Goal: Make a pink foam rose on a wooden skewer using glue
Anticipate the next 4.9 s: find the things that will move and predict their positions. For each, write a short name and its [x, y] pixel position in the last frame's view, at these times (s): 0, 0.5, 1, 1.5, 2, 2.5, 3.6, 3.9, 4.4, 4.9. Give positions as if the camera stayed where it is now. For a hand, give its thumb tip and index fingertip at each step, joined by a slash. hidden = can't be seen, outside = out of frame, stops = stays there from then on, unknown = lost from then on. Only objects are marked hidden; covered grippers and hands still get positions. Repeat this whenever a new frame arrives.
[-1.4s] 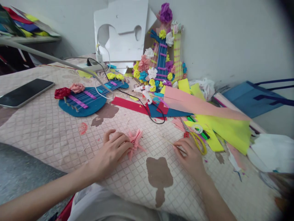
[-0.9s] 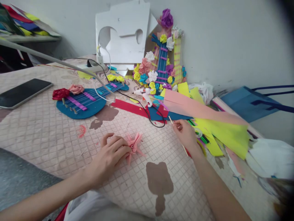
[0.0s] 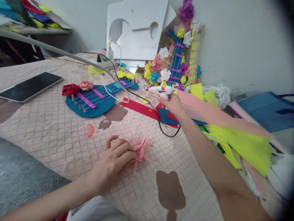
white hot glue gun: [161, 91] [179, 157] [168, 168] [166, 168] [164, 167] [166, 164] [175, 157] [177, 155] stops
left hand: [135, 156]/[138, 160] [135, 156]/[137, 161] [136, 156]/[137, 161] [136, 155]/[138, 160] [137, 156]/[138, 161] [137, 155]/[140, 160] [133, 153]/[138, 142] [134, 154]/[139, 142] stops
right hand: [158, 98]/[160, 98] [175, 161]/[174, 159] [172, 174]/[169, 172] [172, 172]/[168, 171] [171, 169]/[172, 174] [170, 168]/[174, 172] [173, 165]/[175, 165] [174, 161]/[178, 160] stops

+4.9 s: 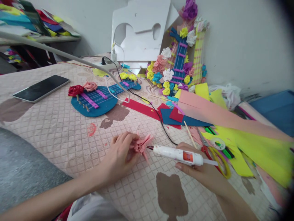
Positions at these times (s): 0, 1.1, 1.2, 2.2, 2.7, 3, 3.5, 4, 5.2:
pink foam rose: [141, 146] [134, 143] [133, 141] [130, 139] [132, 139] [132, 141] [130, 140] [133, 139] [134, 140]
white hot glue gun: [178, 155] [168, 96] [162, 92] [160, 92] stops
left hand: [136, 152]/[140, 141] [124, 140]/[130, 142] [125, 139]/[130, 140] [125, 147]/[132, 151] [126, 148]/[133, 151] [128, 148]/[129, 147] [127, 147]/[128, 150] [127, 146]/[128, 147] [127, 145]/[128, 146]
right hand: [175, 162]/[179, 162] [164, 101]/[166, 102] [159, 97]/[161, 97] [165, 98]/[168, 94] [165, 112]/[164, 106] [143, 136]/[139, 140] [140, 138]/[138, 143] [166, 125]/[167, 127] [149, 135]/[147, 137]

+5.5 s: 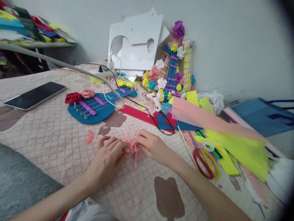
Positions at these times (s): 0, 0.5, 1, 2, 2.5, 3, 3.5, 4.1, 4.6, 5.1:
pink foam rose: [133, 147] [135, 146] [144, 148] [157, 148] stops
left hand: [126, 151]/[128, 151] [126, 151]/[129, 151] [129, 146]/[131, 145] [166, 143]/[169, 136] [176, 131]/[173, 134] [163, 102]/[159, 106] [142, 104]/[140, 106] [158, 113]/[158, 113] [177, 136]/[175, 136] [152, 107]/[148, 109]
right hand: [139, 144]/[135, 149] [152, 132]/[154, 132] [174, 131]/[164, 136] [192, 138]/[173, 134] [194, 140]/[178, 131] [211, 139]/[193, 133] [198, 137]/[189, 137] [195, 137]/[184, 136] [192, 138]/[183, 135] [196, 137]/[195, 139]

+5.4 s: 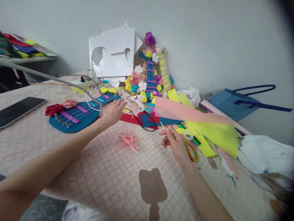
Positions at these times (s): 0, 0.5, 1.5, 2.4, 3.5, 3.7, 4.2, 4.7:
wooden skewer: [164, 127] [164, 127] [165, 130] [135, 143] [136, 148] [136, 148] [138, 146] [134, 149]
left hand: [122, 112]/[127, 105] [123, 115]/[124, 115] [124, 124]/[123, 125] [124, 142]/[124, 142] [131, 157]/[132, 158] [132, 157]/[132, 158] [128, 155]/[126, 160] [129, 155]/[127, 160]
right hand: [167, 130]/[163, 136] [162, 133]/[159, 134] [166, 135]/[167, 132] [138, 151]/[138, 154] [139, 152]/[138, 156] [139, 153]/[137, 156] [140, 151]/[139, 155] [138, 152]/[137, 153]

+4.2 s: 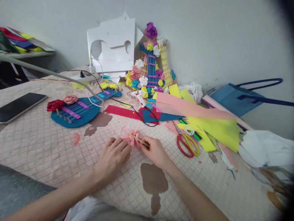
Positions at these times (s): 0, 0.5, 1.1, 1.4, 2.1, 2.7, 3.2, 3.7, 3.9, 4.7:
wooden skewer: [139, 141] [135, 143] [132, 146] [132, 144] [135, 146] [135, 148] [134, 147] [133, 147] stops
left hand: [129, 150]/[128, 154] [131, 150]/[129, 154] [130, 151]/[129, 154] [128, 150]/[129, 153] [129, 150]/[135, 146] [132, 149]/[133, 148] [131, 149]/[134, 148] [131, 147]/[132, 148] [129, 148]/[131, 147] [127, 152]/[131, 150]
right hand: [141, 145]/[141, 149] [139, 146]/[138, 147] [138, 148]/[134, 146] [136, 148]/[135, 144] [139, 149]/[133, 147] [138, 149]/[134, 148] [136, 149]/[134, 146] [135, 149]/[132, 146] [135, 149]/[132, 147] [135, 151]/[132, 150]

